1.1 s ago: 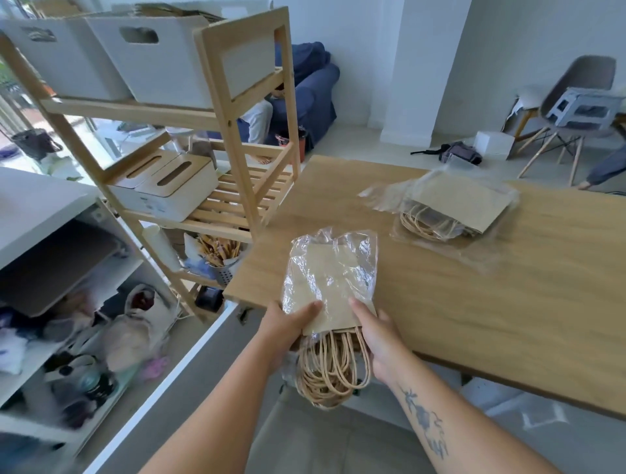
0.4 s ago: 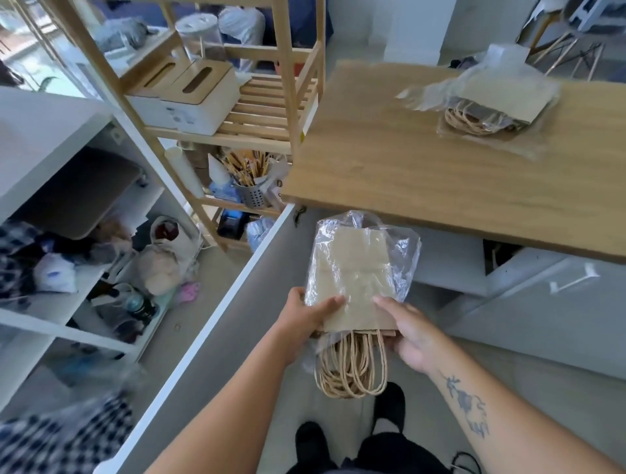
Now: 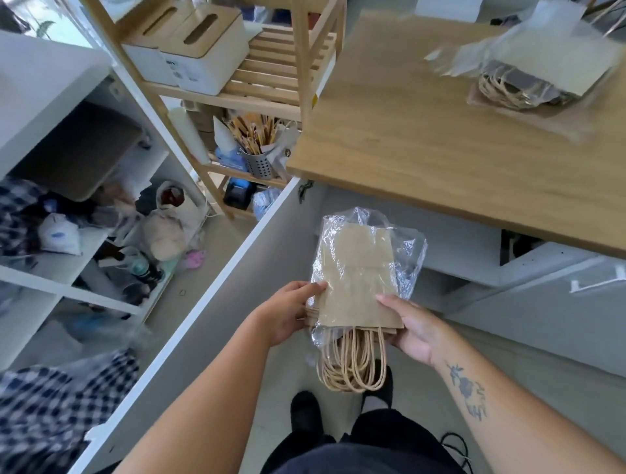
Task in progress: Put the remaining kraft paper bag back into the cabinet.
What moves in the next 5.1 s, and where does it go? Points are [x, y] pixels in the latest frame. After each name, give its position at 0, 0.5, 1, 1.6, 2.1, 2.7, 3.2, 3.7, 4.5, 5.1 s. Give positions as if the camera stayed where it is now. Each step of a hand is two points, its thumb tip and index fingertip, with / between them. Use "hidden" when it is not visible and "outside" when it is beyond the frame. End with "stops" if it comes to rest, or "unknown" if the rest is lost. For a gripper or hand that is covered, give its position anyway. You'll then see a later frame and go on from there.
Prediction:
thick pack of small kraft paper bags: [358, 295] [365, 271] [350, 227] [348, 194] [349, 203] stops
pack of wide kraft paper bags in plastic: [540, 70] [540, 70] [540, 70] [540, 70] [540, 70] [540, 70] [540, 70] [530, 83] [511, 100] [464, 186]
left hand: [327, 284]/[324, 292] [343, 266]/[339, 274] [337, 228]/[323, 230] [345, 234]/[332, 210] [342, 227]/[332, 202] [353, 206]/[347, 182] [443, 112]/[437, 84] [515, 45]/[503, 28] [496, 66]/[472, 85] [440, 159]/[424, 167]
right hand: [374, 300]/[370, 299] [377, 268]/[376, 272] [361, 229]/[361, 230] [354, 192]/[357, 200] [361, 202]/[370, 200] [407, 199]/[407, 208] [565, 101]/[570, 102] [575, 70]/[586, 98] [551, 91]/[557, 99] [517, 183]/[505, 189]

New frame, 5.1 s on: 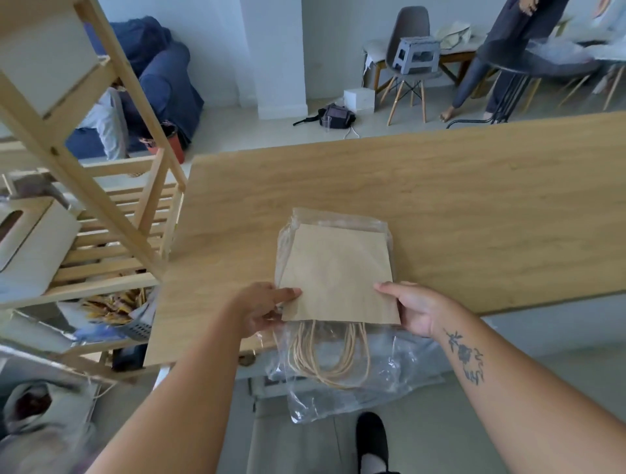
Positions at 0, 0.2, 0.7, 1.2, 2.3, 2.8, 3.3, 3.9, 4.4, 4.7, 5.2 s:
pack of wide kraft paper bags in plastic: [337, 298] [339, 328] [372, 440] outside [311, 317] [308, 326] stops
white cabinet door: [240, 430] [240, 430] [240, 430] [240, 430] [240, 430] [240, 430] [240, 430] outside outside outside [365, 466]
left hand: [302, 295]/[294, 300] [299, 326]/[291, 328] [332, 467]/[314, 445] outside [293, 340]/[282, 333] [288, 351]/[275, 340] outside outside outside outside [340, 445]/[335, 404]
right hand: [373, 290]/[369, 292] [375, 320]/[378, 314] [415, 433]/[404, 403] outside/[423, 440] [336, 316]/[334, 309] [330, 332]/[329, 315] [254, 431]/[242, 400] outside outside outside [400, 456]/[403, 423]

